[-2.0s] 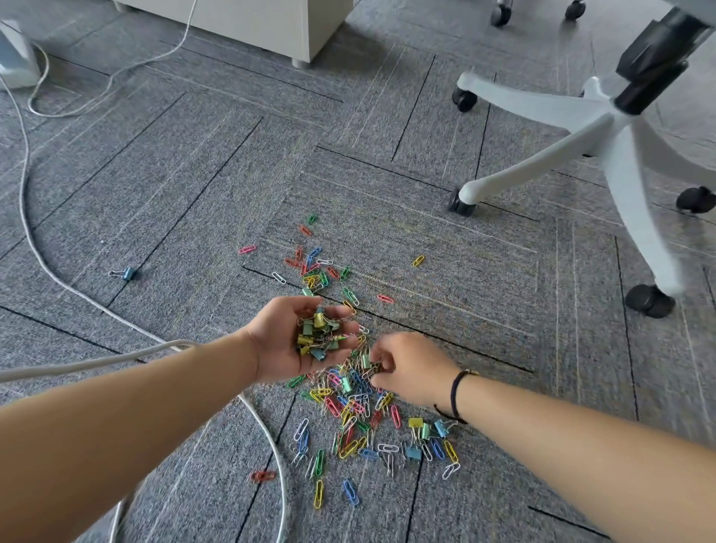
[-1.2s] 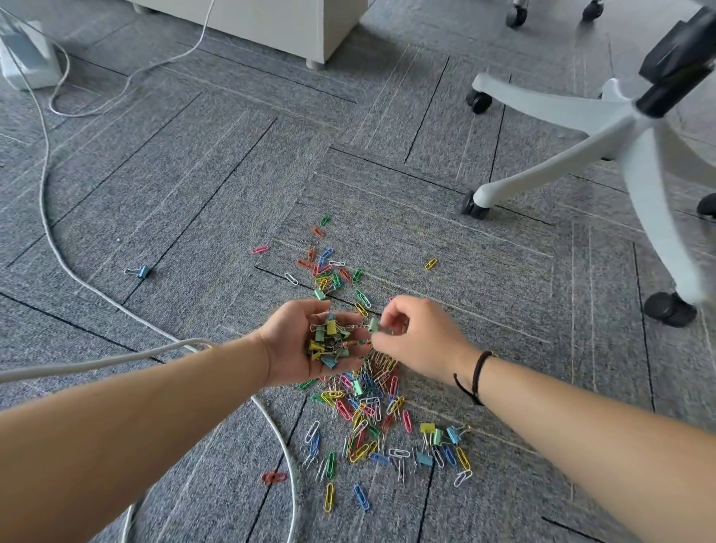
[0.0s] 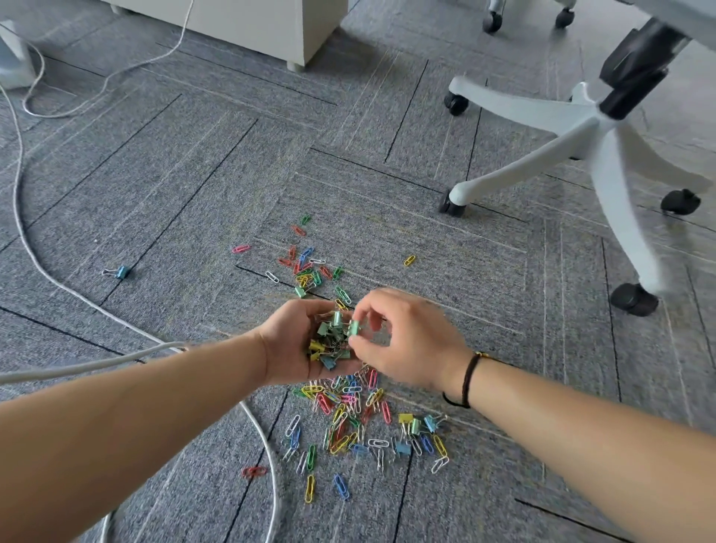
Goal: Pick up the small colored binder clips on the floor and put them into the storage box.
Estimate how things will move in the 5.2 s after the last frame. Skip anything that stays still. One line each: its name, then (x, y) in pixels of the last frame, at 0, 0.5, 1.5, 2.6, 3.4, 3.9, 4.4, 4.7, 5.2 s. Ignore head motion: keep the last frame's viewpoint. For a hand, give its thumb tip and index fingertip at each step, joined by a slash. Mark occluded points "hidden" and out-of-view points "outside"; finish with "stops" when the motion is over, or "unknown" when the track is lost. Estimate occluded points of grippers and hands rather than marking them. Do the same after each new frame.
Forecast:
bunch of colored binder clips: (330, 340) (353, 350) (355, 357) (351, 360) (350, 360) (350, 359) (353, 358) (349, 354) (353, 363)
small handful of binder clips: (412, 428) (412, 428) (412, 428) (419, 426) hidden hidden hidden (406, 465) (436, 368)
left hand: (337, 309)/(360, 328) (360, 320)/(384, 337) (361, 326)/(387, 348) (359, 320)/(388, 345) (356, 319)/(385, 345) (355, 318)/(384, 348) (359, 318)/(389, 347) (352, 313)/(384, 343) (358, 323)/(389, 353)
right hand: (351, 335)/(357, 323) (436, 427)/(428, 407) (403, 338)/(410, 329) (417, 439)/(406, 426) (401, 419)/(410, 408) (418, 417)/(415, 418) (403, 475)/(418, 462) (390, 472)/(400, 444) (415, 346)/(414, 358)

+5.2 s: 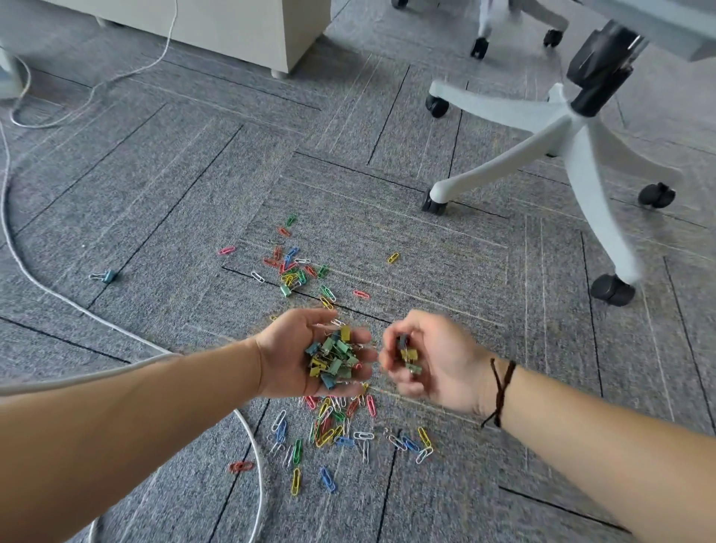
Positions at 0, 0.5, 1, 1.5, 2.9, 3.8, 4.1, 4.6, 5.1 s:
bunch of colored binder clips: (332, 356) (333, 350) (251, 299) (201, 299) hidden hidden hidden hidden hidden
left hand: (337, 317)/(368, 345) (328, 309)/(363, 332) (241, 271)/(265, 270) (185, 269)/(209, 266) unknown
right hand: (390, 335)/(388, 346) (336, 286)/(321, 309) (328, 279)/(323, 275) (280, 292)/(280, 288) unknown

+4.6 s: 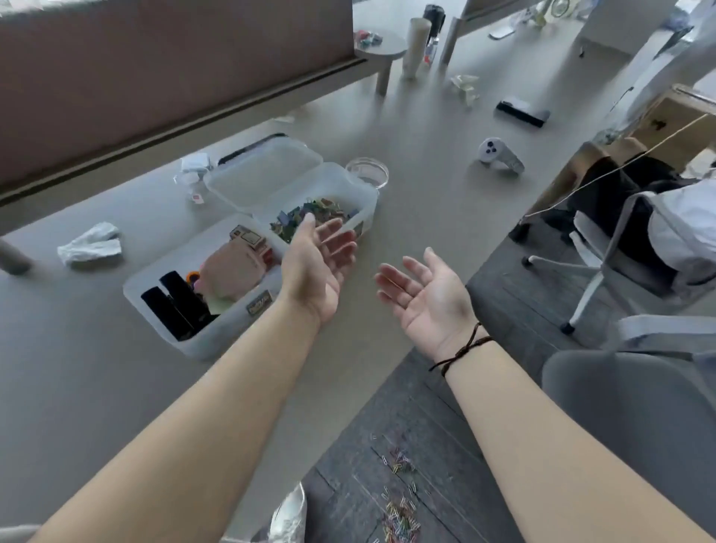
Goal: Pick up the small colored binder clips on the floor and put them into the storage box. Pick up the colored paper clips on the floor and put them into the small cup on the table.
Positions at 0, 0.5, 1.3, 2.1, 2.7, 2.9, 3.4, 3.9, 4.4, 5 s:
blue binder clip: hidden hidden (331, 453) (384, 473) (457, 512) outside (334, 271) hidden hidden hidden
left hand: (312, 220)/(347, 226) (379, 496)/(392, 507) (331, 444)/(329, 430) (382, 465)/(383, 453) (436, 485)/(433, 471) (485, 496)/(478, 476) (292, 288)/(294, 288) (275, 266)/(281, 266) (418, 413)/(433, 429) (370, 466)/(370, 477)
right hand: (424, 251)/(399, 258) (449, 495)/(440, 498) (375, 458)/(373, 458) (400, 453)/(398, 452) (442, 489)/(438, 491) (485, 501)/(483, 501) (344, 282)/(343, 279) (369, 267)/(366, 262) (525, 491)/(520, 483) outside

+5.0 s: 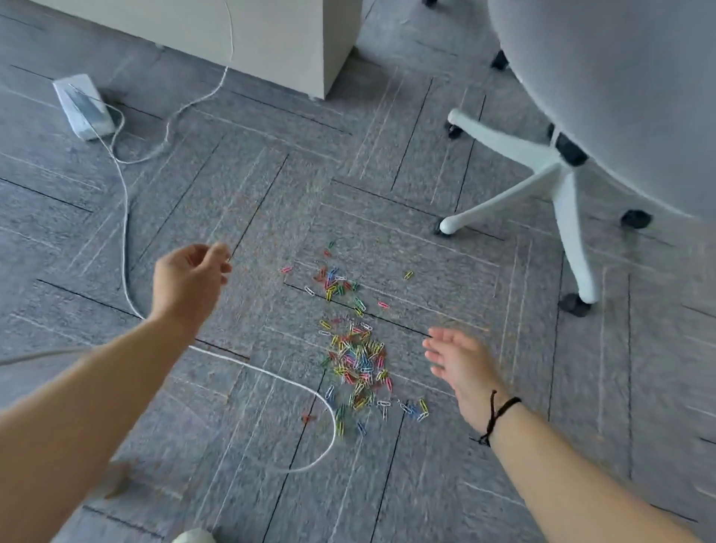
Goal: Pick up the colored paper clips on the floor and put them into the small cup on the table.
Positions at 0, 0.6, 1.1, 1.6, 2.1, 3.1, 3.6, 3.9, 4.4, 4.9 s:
bunch of colored paper clips: (358, 364) (358, 364) (359, 362) (356, 358) (352, 352) (355, 383) (352, 383) (349, 386) (360, 385) (338, 391)
left hand: (223, 245)/(232, 263) (305, 297)/(294, 269) (330, 316)/(315, 275) (333, 322)/(331, 285) (315, 294)/(298, 262) (333, 380)/(335, 327) (335, 322)/(318, 280) (355, 317)/(343, 275) (363, 380)/(371, 334) (307, 425)/(320, 347)
right hand: (429, 344)/(425, 337) (388, 286)/(409, 266) (357, 325)/(364, 292) (344, 304)/(354, 273) (309, 271)/(319, 241) (382, 363)/(393, 322) (352, 361)/(367, 318) (350, 403)/(349, 353) (404, 421)/(434, 380) (326, 410)/(355, 355)

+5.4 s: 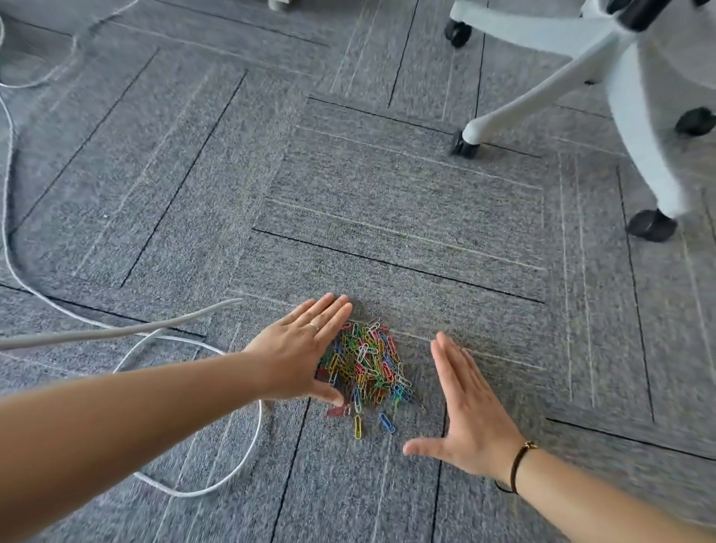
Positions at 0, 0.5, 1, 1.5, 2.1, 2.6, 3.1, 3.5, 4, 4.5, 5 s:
bunch of colored paper clips: (364, 364) (350, 368) (352, 367) (335, 313) (312, 301) (278, 299) (284, 304) (287, 297) (288, 270) hidden hidden
handful of colored paper clips: hidden hidden hidden hidden hidden (380, 372) (331, 378) (347, 377) (401, 323) hidden hidden
left hand: (350, 399)/(349, 302) (284, 255)/(322, 281) (280, 251)/(336, 288) (312, 264)/(355, 293) (328, 272)/(355, 281) (286, 275)/(307, 272) (293, 275)/(316, 275) (293, 268)/(317, 266) (290, 235)/(315, 230) unknown
right hand: (403, 449)/(438, 341) (332, 430)/(342, 322) (332, 386)/(342, 369) (303, 305)/(321, 306) (294, 309)/(309, 290) (382, 416)/(412, 329) (306, 399)/(315, 326) (319, 381)/(339, 380) (366, 286)/(387, 303) unknown

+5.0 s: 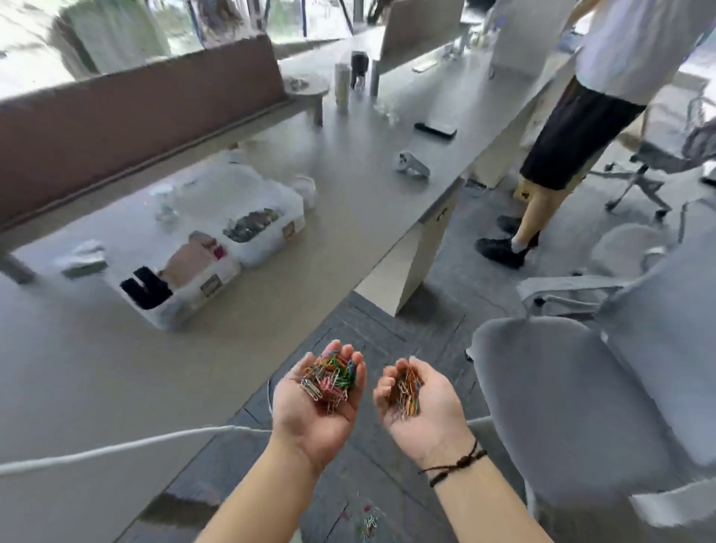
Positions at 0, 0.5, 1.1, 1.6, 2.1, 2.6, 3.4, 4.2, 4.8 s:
bunch of colored paper clips: (329, 380) (276, 245) (287, 181) (280, 175) (297, 182) (297, 182) hidden hidden hidden
handful of colored paper clips: (406, 392) (335, 237) (311, 162) (301, 167) (299, 182) (299, 182) hidden hidden hidden
left hand: (321, 355)/(340, 345) (256, 215)/(265, 203) (272, 162)/(284, 154) (257, 153)/(277, 151) (261, 147)/(286, 151) (253, 155)/(268, 156) (308, 363)/(323, 379) (342, 455)/(335, 428) (344, 524)/(353, 492)
right hand: (403, 361)/(400, 368) (333, 213)/(326, 208) (312, 149)/(308, 144) (302, 147)/(293, 151) (307, 139)/(293, 150) (321, 159)/(310, 163) (385, 405)/(380, 403) (364, 506)/(375, 483) (350, 525)/(363, 495)

